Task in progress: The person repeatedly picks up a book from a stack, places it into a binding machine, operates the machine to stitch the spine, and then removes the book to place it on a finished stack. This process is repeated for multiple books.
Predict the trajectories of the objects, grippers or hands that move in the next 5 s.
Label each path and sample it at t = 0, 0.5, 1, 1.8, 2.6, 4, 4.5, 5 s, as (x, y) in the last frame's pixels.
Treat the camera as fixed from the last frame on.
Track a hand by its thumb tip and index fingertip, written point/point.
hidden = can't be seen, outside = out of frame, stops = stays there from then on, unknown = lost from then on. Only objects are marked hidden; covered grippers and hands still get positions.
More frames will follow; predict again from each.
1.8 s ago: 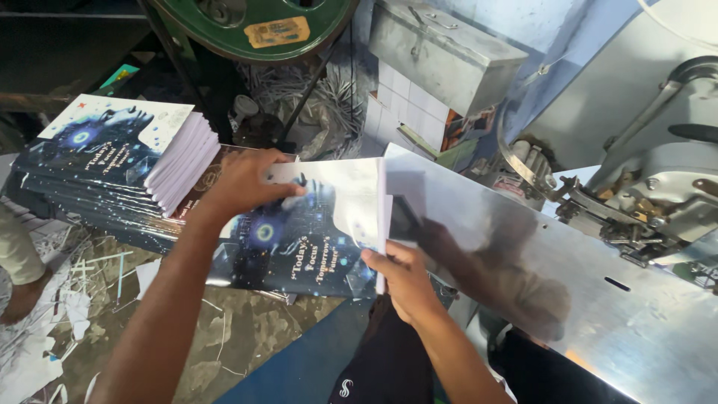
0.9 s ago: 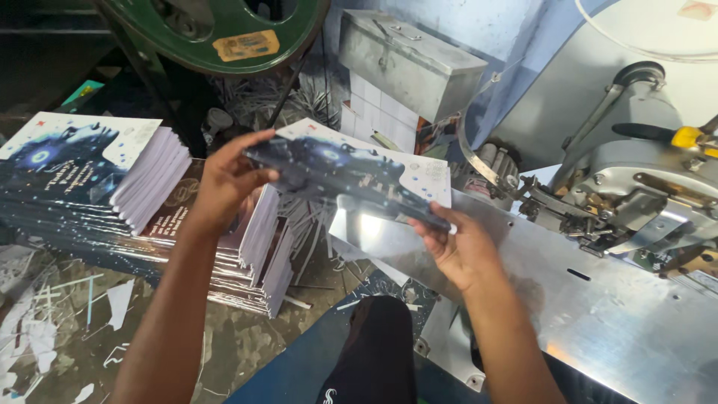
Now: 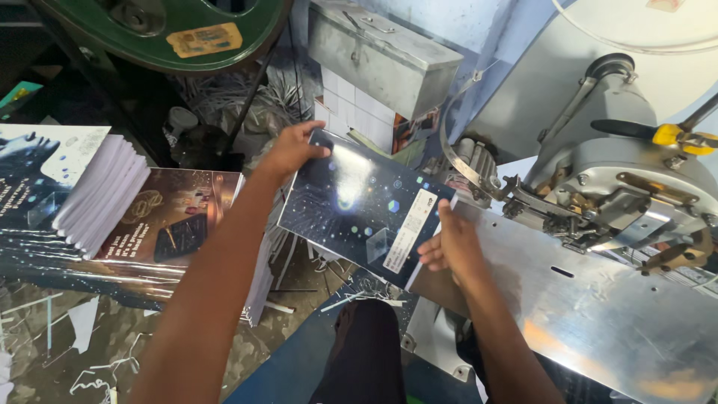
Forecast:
blue and white face-cover book: (365, 208) (378, 217) (387, 226) (439, 254) (488, 268) (504, 278) (538, 294) (552, 299)
left hand: (327, 153)/(326, 127) (337, 165)/(331, 142) (349, 171)/(345, 141) (403, 193)/(398, 162) (447, 208)/(443, 176) (462, 218)/(459, 192) (490, 240)/(493, 207) (502, 246)/(504, 214)
right hand: (445, 203)/(428, 223) (445, 213)/(441, 243) (458, 224)/(456, 250) (527, 247)/(524, 258) (577, 270)/(609, 268) (592, 282)/(605, 252) (636, 301)/(653, 272) (650, 306)/(669, 281)

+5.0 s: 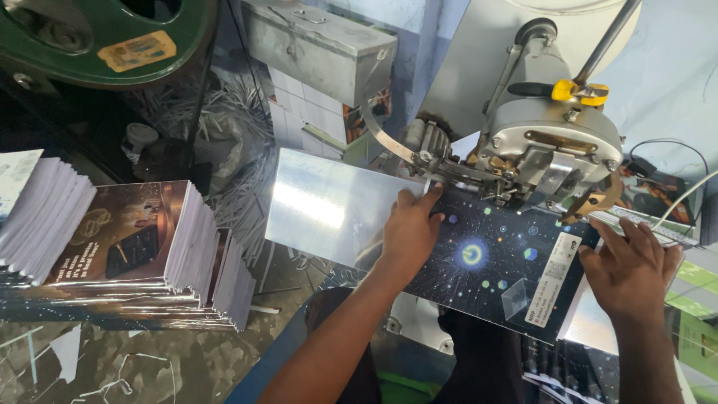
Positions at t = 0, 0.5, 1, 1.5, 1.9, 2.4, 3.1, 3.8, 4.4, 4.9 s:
blue and white face-cover book: (494, 263) (501, 265) (519, 268) (542, 278) (549, 281) (553, 281) (559, 283) (627, 292) outside (666, 301)
left hand: (440, 219)/(438, 187) (446, 221)/(446, 191) (459, 233)/(463, 208) (479, 241)/(483, 216) (482, 244)/(488, 219) (487, 245)/(493, 220) (491, 247)/(497, 218) (593, 306)/(566, 285) outside (597, 286)/(604, 287)
right hand: (584, 256)/(598, 229) (572, 240)/(589, 221) (524, 226)/(540, 205) (533, 237)/(535, 209) (536, 237)/(537, 207) (541, 238)/(540, 207) (558, 255)/(562, 216) (649, 295)/(654, 248) outside (625, 351)/(633, 311)

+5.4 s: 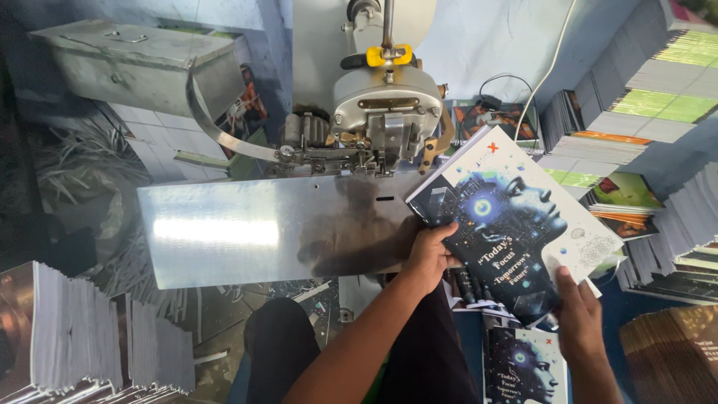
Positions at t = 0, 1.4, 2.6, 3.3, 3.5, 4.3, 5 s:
blue and white face-cover book: (513, 222) (506, 222) (506, 221) (516, 226) (528, 230) (642, 290) (593, 355)
left hand: (453, 225)/(464, 227) (430, 206)/(417, 191) (447, 220)/(448, 218) (461, 227)/(459, 224) (455, 213)/(458, 218) (466, 211)/(463, 206) (459, 211)/(457, 204)
right hand: (561, 268)/(564, 264) (561, 257)/(557, 251) (557, 253)/(553, 248) (526, 294)/(529, 274) (534, 297)/(537, 279) (624, 359)/(630, 342) (590, 403)/(586, 393)

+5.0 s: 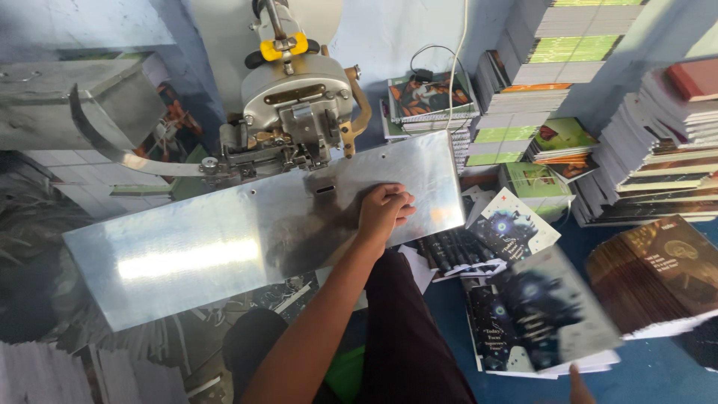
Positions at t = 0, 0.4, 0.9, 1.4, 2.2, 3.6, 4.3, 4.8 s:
blue and white face-cover book: (554, 309) (547, 327) (530, 338) (530, 338) (530, 338) hidden hidden hidden
left hand: (404, 196)/(404, 189) (402, 197)/(403, 191) (390, 203)/(387, 193) (338, 206)/(335, 206) (258, 212)/(262, 209) (174, 256)/(162, 231) outside outside
right hand: (567, 353)/(563, 342) (583, 344)/(564, 341) (611, 271)/(585, 274) (521, 196)/(504, 196) (345, 213)/(341, 194) (206, 237)/(191, 205) (204, 244)/(189, 212) (201, 243)/(185, 214)

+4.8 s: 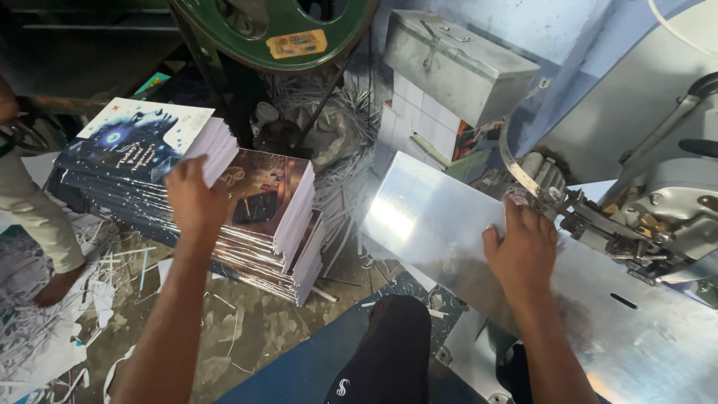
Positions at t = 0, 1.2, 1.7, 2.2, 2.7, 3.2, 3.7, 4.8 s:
blue and white face-cover book: (135, 140) (147, 155) (185, 178) (237, 197) (261, 220) (272, 225) (285, 227) (310, 231)
left hand: (220, 182)/(204, 155) (182, 189)/(189, 173) (226, 217)/(239, 201) (283, 250)/(294, 232) (299, 264)/(309, 246) (309, 294)/(318, 263) (294, 192)/(305, 172) (302, 182)/(304, 159)
right hand: (492, 226)/(506, 197) (490, 225)/(504, 197) (490, 226)/(506, 197) (487, 227)/(501, 198) (350, 250)/(346, 247) (329, 254)/(324, 246) (339, 255)/(338, 239) (360, 274)/(355, 261)

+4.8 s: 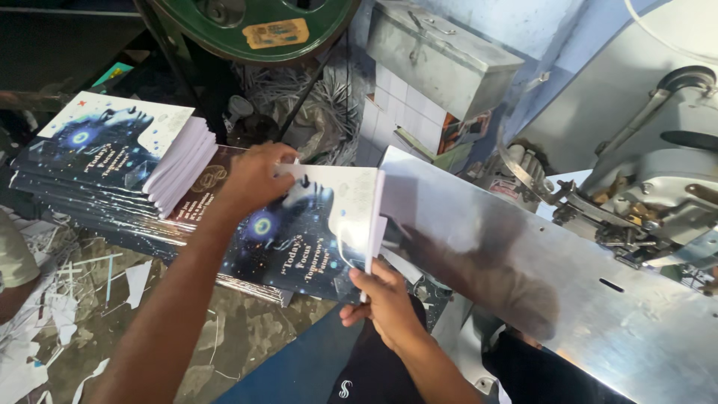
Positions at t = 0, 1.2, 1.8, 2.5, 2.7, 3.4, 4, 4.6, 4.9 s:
blue and white face-cover book: (303, 230) (402, 171) (413, 201) (421, 213) (427, 216) (476, 243) (513, 262) (535, 272) (539, 276)
left hand: (289, 179)/(290, 156) (341, 142)/(338, 110) (385, 145)/(388, 119) (394, 157)/(384, 132) (397, 160)/(393, 129) (452, 181)/(446, 154) (488, 198)/(483, 168) (506, 206)/(502, 175) (511, 208)/(506, 182)
right hand: (354, 273)/(348, 259) (486, 197)/(472, 208) (504, 202)/(476, 214) (485, 228)/(483, 253) (491, 230)/(490, 254) (556, 256)/(553, 270) (601, 280)/(595, 303) (616, 290)/(667, 260) (623, 293)/(662, 263)

